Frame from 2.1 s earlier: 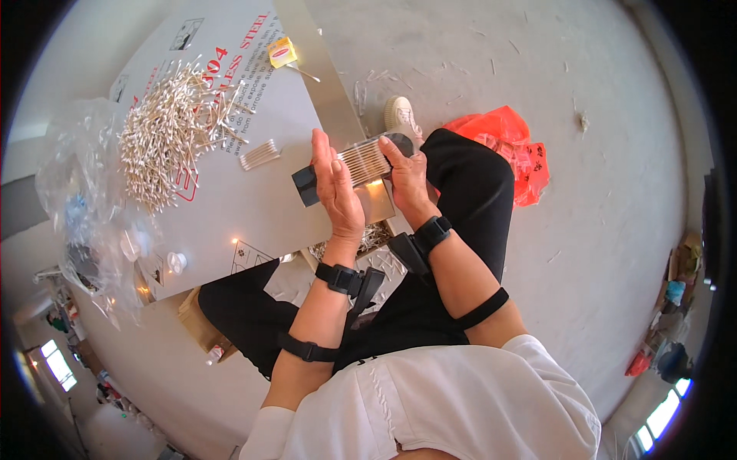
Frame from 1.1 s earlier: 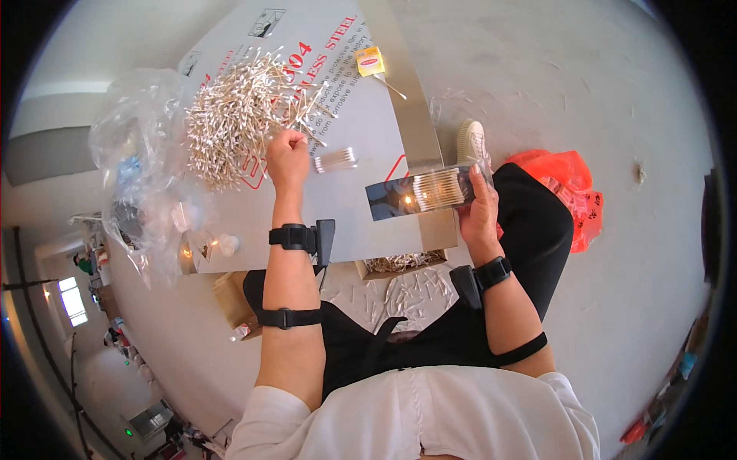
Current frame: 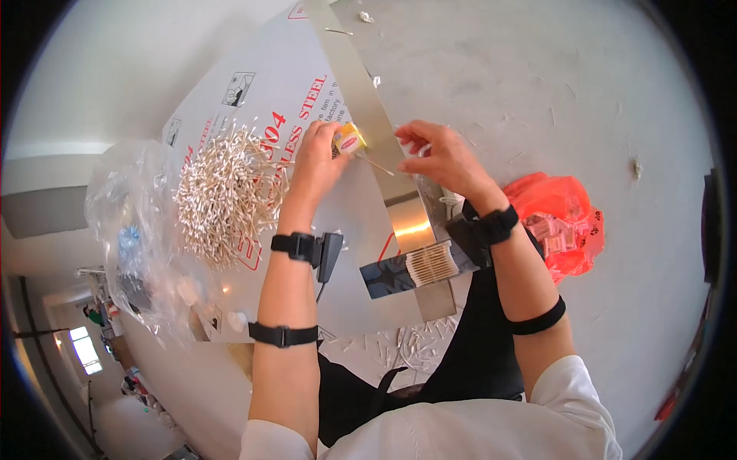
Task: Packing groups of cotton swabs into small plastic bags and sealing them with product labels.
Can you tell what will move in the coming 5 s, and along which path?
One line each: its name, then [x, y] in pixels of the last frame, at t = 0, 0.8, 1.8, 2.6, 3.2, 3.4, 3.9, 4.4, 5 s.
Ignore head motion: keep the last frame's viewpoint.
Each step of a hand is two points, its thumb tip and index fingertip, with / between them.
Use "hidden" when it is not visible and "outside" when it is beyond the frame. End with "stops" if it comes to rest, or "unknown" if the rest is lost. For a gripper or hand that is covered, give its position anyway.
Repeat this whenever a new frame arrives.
thick stack of yellow labels: [349, 139] [355, 151] [363, 156] [360, 152] [359, 153] [360, 154] [361, 144] stops
thin bunch of yellow labels: hidden hidden hidden hidden [358, 167] [355, 171] [397, 216] [408, 234] [406, 200]
left hand: [345, 156]/[339, 127] [349, 173]/[344, 142] [355, 171]/[354, 160] [353, 166]/[354, 160] [344, 174]/[347, 167] [340, 177]/[342, 170] [393, 238]/[394, 227] [231, 316]/[228, 315] [250, 276]/[250, 278]
right hand: [405, 166]/[402, 145] [379, 169]/[378, 144] [377, 175]/[366, 141] [371, 173]/[365, 141] [367, 173]/[363, 142] [369, 171]/[365, 142] [389, 204]/[403, 222] [405, 216]/[410, 230] [406, 190]/[407, 195]

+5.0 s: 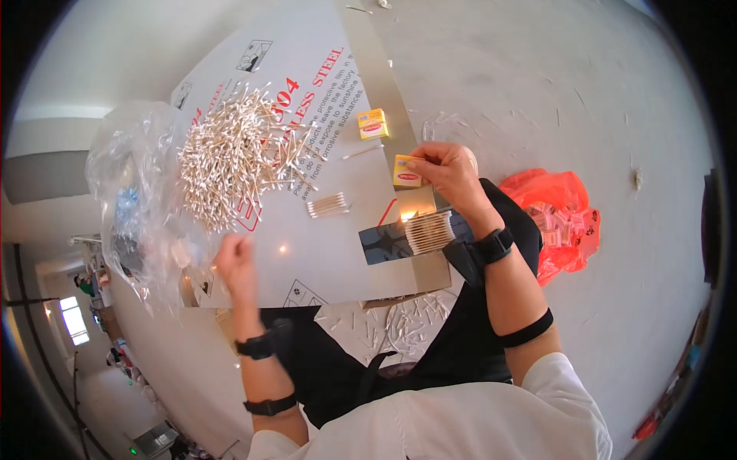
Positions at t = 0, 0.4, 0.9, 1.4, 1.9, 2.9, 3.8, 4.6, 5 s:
thin bunch of yellow labels: [408, 171] [406, 165] [402, 158] [395, 167] [386, 162] [388, 162] [383, 159] [382, 159] [381, 153]
left hand: [247, 238]/[246, 241] [358, 157]/[366, 147] [370, 136]/[378, 131] [389, 159]/[388, 163] [367, 157]/[364, 157] [373, 152]/[368, 155] [364, 146]/[361, 148] [370, 146]/[363, 145] [381, 160]/[380, 165]
right hand: [409, 161]/[409, 167] [407, 160]/[410, 162] [402, 151]/[407, 152] [399, 154]/[401, 155] [402, 149]/[401, 145] [407, 148]/[405, 146] [403, 150]/[403, 150] [408, 150]/[408, 146] [401, 156]/[399, 153]

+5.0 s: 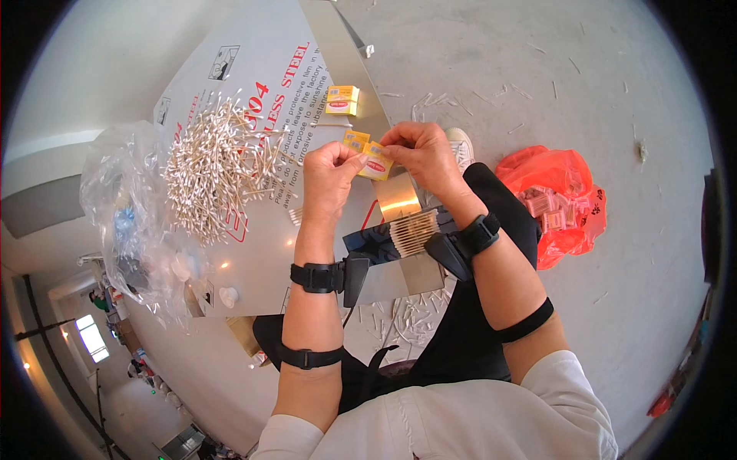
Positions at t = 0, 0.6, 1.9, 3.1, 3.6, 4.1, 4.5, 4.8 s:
flat black packing plate: [401, 236] [401, 236] [401, 236] [409, 220] stops
small clear bag of cotton swabs: [421, 230] [421, 230] [421, 230] [429, 215] stops
single yellow label: [377, 160] [371, 161] [380, 219] [394, 231] [413, 224] stops
left hand: [363, 157]/[363, 162] [367, 154]/[364, 165] [382, 213]/[378, 220] [388, 223]/[382, 230] [406, 221]/[397, 226] [409, 219]/[398, 227] [402, 245]/[383, 221] [423, 253]/[395, 217]
right hand: [384, 150]/[383, 147] [378, 150]/[382, 149] [396, 203]/[393, 203] [441, 195]/[446, 189] [434, 201]/[439, 200] stops

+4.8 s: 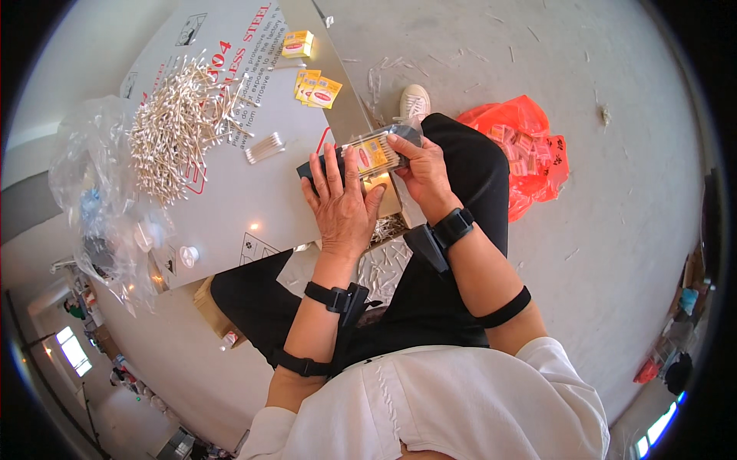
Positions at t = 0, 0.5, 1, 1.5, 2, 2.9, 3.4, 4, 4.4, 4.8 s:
left hand: [379, 187]/[348, 149] [382, 182]/[333, 148] [385, 185]/[339, 147] [386, 196]/[338, 160] [389, 194]/[350, 155] [268, 155]/[254, 133] [272, 161]/[259, 141] [270, 154]/[266, 151] [268, 156]/[264, 153] [282, 210]/[275, 206]
right hand: [390, 134]/[392, 133] [386, 129]/[387, 134] [393, 126]/[390, 133] [394, 146]/[399, 151] [393, 143]/[396, 145] [325, 174]/[320, 154] [318, 165]/[319, 157] [308, 218]/[305, 215] [306, 219]/[304, 216] [317, 192]/[319, 189]

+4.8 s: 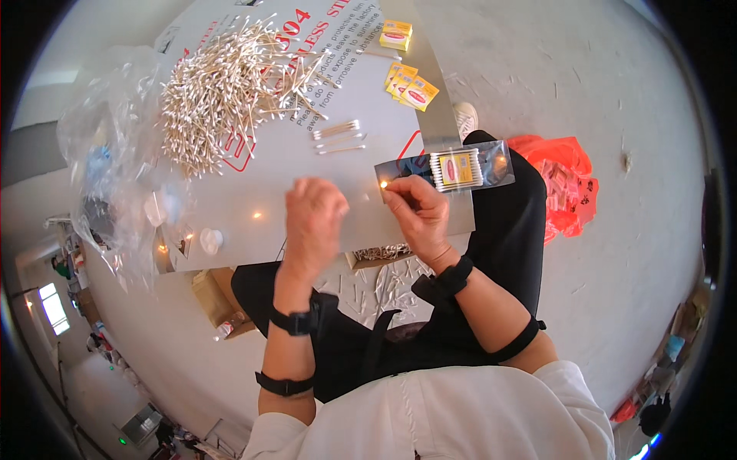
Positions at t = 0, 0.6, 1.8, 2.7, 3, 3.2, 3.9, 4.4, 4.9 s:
small bunch of cotton swabs: [339, 136] [339, 136] [339, 136] [339, 136] [339, 136] [339, 136] [336, 145] [358, 181] [355, 188]
left hand: [342, 208]/[338, 202] [304, 139]/[296, 137] [267, 147]/[267, 142] [289, 126]/[288, 123] [295, 119]/[293, 118] [326, 120]/[322, 114] [321, 93]/[307, 83] [347, 140]/[342, 135] [310, 113]/[298, 116]
right hand: [386, 195]/[388, 193] [377, 204]/[379, 201] [377, 203]/[379, 200] [375, 206]/[376, 202] [374, 206]/[376, 202] [374, 206]/[376, 202] [345, 159]/[335, 138] [366, 190]/[362, 184] [370, 192]/[361, 184]

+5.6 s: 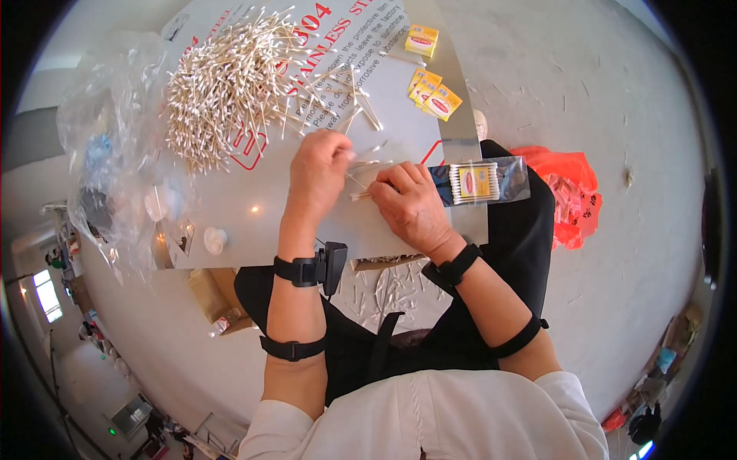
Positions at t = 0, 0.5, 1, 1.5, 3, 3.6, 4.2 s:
small bunch of cotton swabs: [371, 194] [371, 193] [373, 191] [374, 191] [388, 190] [379, 192] [387, 190]
few loose cotton swabs: [364, 153] [363, 156] [359, 166] [359, 157] [368, 163] [369, 164] [383, 172]
left hand: [346, 157]/[346, 151] [337, 170]/[334, 163] [342, 180]/[337, 173] [353, 159]/[344, 150] [402, 215]/[369, 168] [334, 157]/[328, 133] [362, 173]/[346, 141]
right hand: [384, 200]/[378, 192] [384, 201]/[380, 192] [387, 200]/[383, 193] [386, 202]/[383, 194] [413, 180]/[408, 167] [406, 148]/[399, 127] [436, 154]/[423, 138]

